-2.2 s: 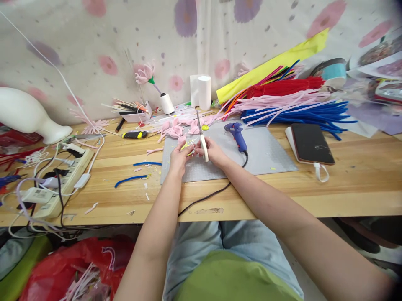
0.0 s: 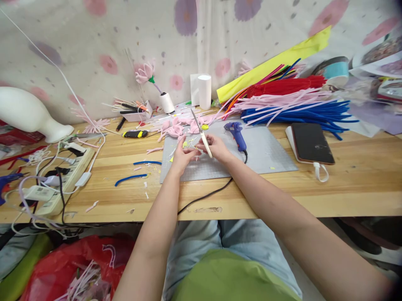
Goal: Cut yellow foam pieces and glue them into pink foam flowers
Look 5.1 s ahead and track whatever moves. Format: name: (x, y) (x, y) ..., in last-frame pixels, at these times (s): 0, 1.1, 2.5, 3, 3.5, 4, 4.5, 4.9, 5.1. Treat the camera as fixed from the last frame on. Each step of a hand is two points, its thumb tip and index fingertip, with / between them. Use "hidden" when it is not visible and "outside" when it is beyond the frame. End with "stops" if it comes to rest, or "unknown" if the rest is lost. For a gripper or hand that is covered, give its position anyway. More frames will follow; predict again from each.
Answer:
left hand: (200, 150)/(185, 137) (201, 150)/(188, 139) (200, 152)/(185, 140) (202, 156)/(186, 139) (197, 149)/(188, 140) (202, 147)/(202, 150) (201, 148)/(201, 149) (203, 148)/(202, 150) (199, 146)/(198, 147)

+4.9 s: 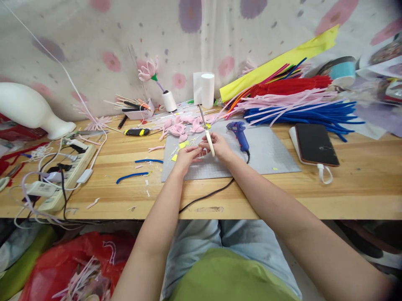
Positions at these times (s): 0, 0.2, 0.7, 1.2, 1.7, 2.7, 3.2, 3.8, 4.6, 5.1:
white-handled scissors: (207, 131) (209, 130) (214, 145) (213, 148) (213, 149) (223, 133) (215, 148) stops
small yellow foam piece: (200, 148) (199, 147) (190, 151) (192, 152) (192, 152) (199, 150) (196, 149) (194, 152) stops
left hand: (205, 147)/(204, 149) (201, 145)/(200, 146) (193, 143)/(191, 142) (194, 147)/(193, 145) (194, 149)/(194, 147) (201, 150)/(201, 150) (201, 148)/(199, 146) (199, 149)/(198, 148) stops
right hand: (197, 145)/(204, 139) (199, 141)/(206, 139) (213, 158)/(220, 151) (212, 159)/(219, 154) (213, 157)/(221, 153) (217, 139)/(224, 143) (214, 157)/(220, 153) stops

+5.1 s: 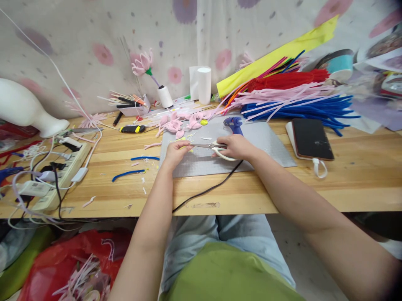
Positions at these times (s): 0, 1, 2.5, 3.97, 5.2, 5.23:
white-handled scissors: (212, 146) (214, 141) (217, 136) (220, 128) stops
right hand: (213, 154)/(220, 150) (209, 146)/(220, 147) (209, 143)/(219, 144) (216, 134)/(223, 136) (218, 140)/(219, 136) (217, 140)/(219, 136)

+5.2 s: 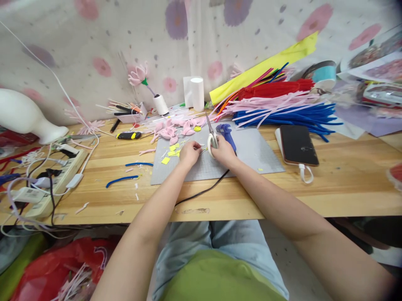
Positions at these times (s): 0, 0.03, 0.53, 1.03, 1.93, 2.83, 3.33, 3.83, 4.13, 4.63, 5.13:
white-handled scissors: (211, 133) (211, 133) (207, 137) (210, 135) (211, 130) (210, 130) (200, 134) stops
small yellow foam piece: hidden hidden hidden hidden hidden (181, 140) (188, 149) stops
left hand: (201, 149)/(200, 148) (201, 149)/(200, 149) (200, 150)/(197, 146) (198, 152)/(198, 151) (186, 143)/(184, 144) (183, 135)/(179, 137) (184, 144)/(184, 144) (169, 139)/(168, 141) (191, 149)/(191, 149) stops
right hand: (210, 146)/(212, 142) (210, 146)/(212, 142) (203, 147)/(206, 146) (206, 145)/(208, 143) (202, 144)/(207, 139) (200, 144)/(206, 139) (189, 142)/(194, 142) (190, 149)/(198, 142) stops

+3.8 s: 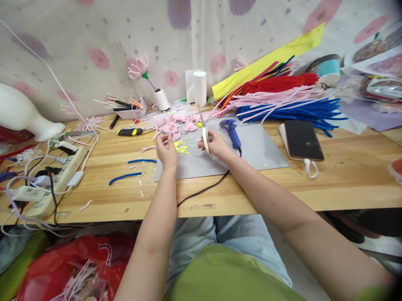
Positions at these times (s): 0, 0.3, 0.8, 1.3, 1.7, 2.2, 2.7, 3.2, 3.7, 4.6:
left hand: (173, 135)/(172, 137) (195, 145)/(195, 145) (195, 145)/(194, 145) (195, 144)/(195, 146) (198, 147)/(197, 147) (196, 145)/(196, 146) (196, 145)/(195, 146) (199, 145)/(197, 146) (199, 145)/(198, 146) (202, 145)/(201, 142)

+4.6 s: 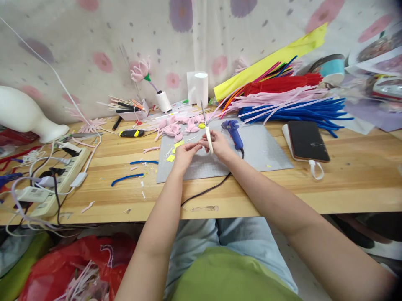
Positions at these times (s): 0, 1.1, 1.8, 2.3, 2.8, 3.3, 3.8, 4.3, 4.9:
white-handled scissors: (207, 127) (210, 143) (212, 148) (211, 148) (212, 145) (213, 142) (209, 133) (212, 130) (213, 130)
small yellow foam piece: (200, 144) (185, 151) (189, 152) (189, 154) (188, 153) (189, 153) (202, 149) stops
left hand: (203, 146)/(203, 143) (190, 145)/(186, 144) (192, 149)/(190, 148) (193, 149)/(191, 148) (192, 148)/(189, 148) (194, 148)/(192, 148) (206, 151)/(204, 153) (207, 150)/(205, 151) (206, 148)/(204, 149)
right hand: (196, 142)/(205, 137) (210, 155)/(216, 149) (211, 159)/(218, 154) (211, 157)/(219, 153) (210, 153)/(221, 151) (206, 150)/(215, 149) (198, 148)/(205, 141) (199, 143)/(208, 140) (199, 145)/(209, 139)

